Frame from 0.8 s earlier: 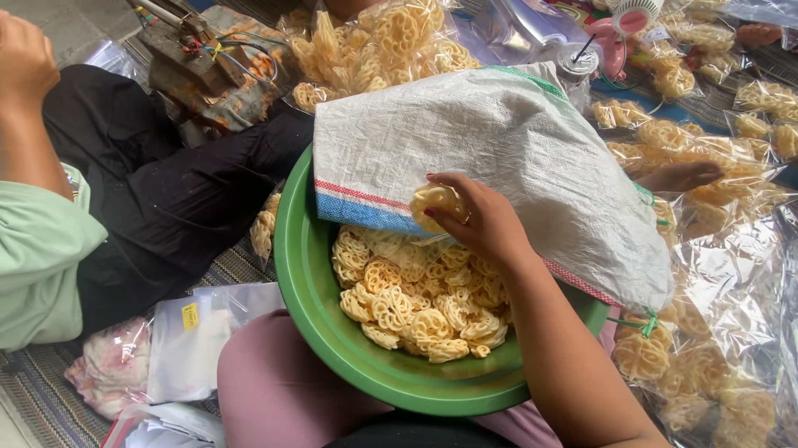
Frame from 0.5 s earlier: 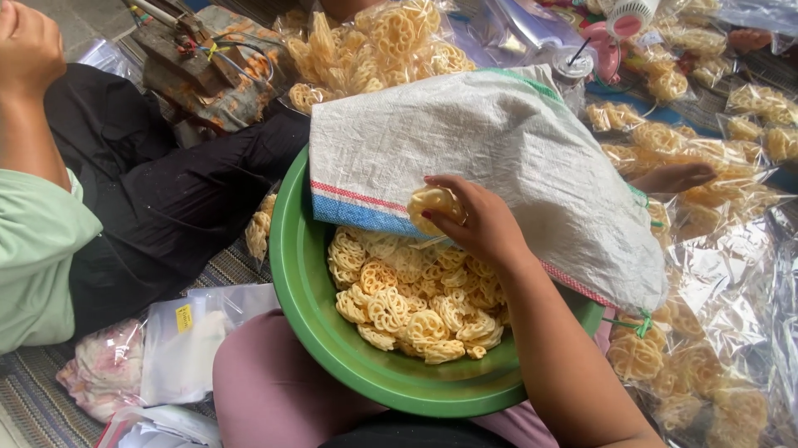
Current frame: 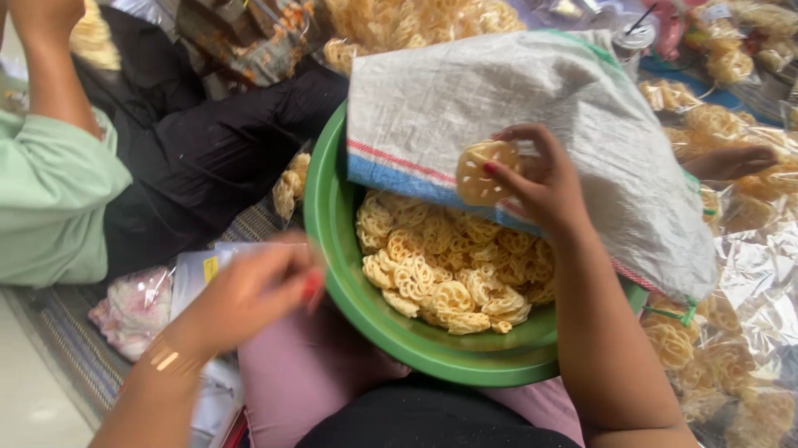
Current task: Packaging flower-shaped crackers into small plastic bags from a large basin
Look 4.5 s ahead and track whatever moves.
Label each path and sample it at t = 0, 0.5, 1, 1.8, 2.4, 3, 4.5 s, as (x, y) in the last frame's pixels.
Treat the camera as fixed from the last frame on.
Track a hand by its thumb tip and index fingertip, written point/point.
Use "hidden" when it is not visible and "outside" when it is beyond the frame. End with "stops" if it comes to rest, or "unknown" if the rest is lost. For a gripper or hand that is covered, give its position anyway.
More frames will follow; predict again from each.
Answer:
small clear plastic bag: hidden (455, 198) (414, 95) (454, 199) (454, 205) (410, 132) (436, 206)
small stack of flower-shaped crackers: (486, 172) (481, 186) (408, 91) (465, 189) (453, 213) (425, 164) (420, 225)
small stack of flower-shaped crackers: hidden hidden hidden (561, 105) (481, 171) (415, 128) (441, 211)
left hand: (319, 294)/(318, 284) (470, 207)/(482, 184) (409, 106)/(413, 87) (457, 199)/(468, 184) (465, 206)/(475, 188) (405, 105)/(417, 106) (473, 196)/(473, 182)
right hand: (489, 171)/(507, 142) (481, 180)/(504, 161) (459, 259)/(445, 252) (577, 129)/(605, 110) (506, 170)/(514, 152) (461, 311)/(454, 294) (509, 153)/(490, 169)

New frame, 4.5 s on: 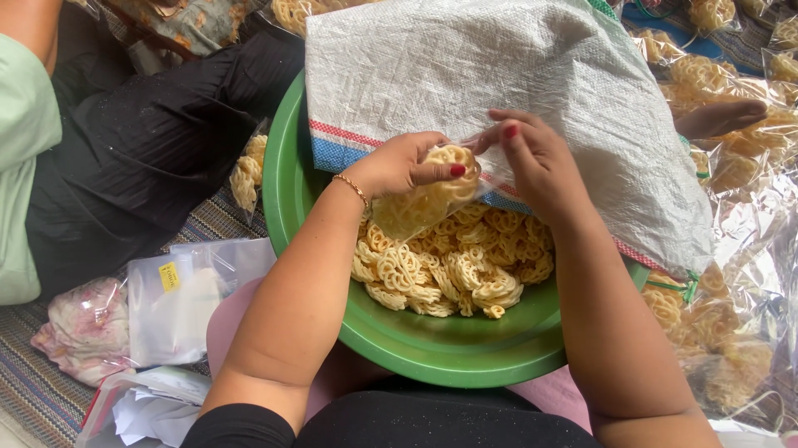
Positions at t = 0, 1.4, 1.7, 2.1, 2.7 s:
small clear plastic bag: (424, 193) (111, 182) (157, 208) (223, 201) (223, 201)
small stack of flower-shaped crackers: (404, 212) (169, 177) hidden hidden hidden
small stack of flower-shaped crackers: (426, 194) (128, 179) hidden hidden hidden
small stack of flower-shaped crackers: (451, 172) (91, 180) hidden hidden hidden
left hand: (461, 175)/(459, 158) (68, 179)/(59, 190) (177, 204)/(149, 215) (202, 195)/(182, 196) (216, 336)/(216, 335)
right hand: (504, 125)/(480, 144) (502, 134)/(542, 85) (505, 127)/(545, 78) (509, 127)/(550, 80) (498, 132)/(523, 87)

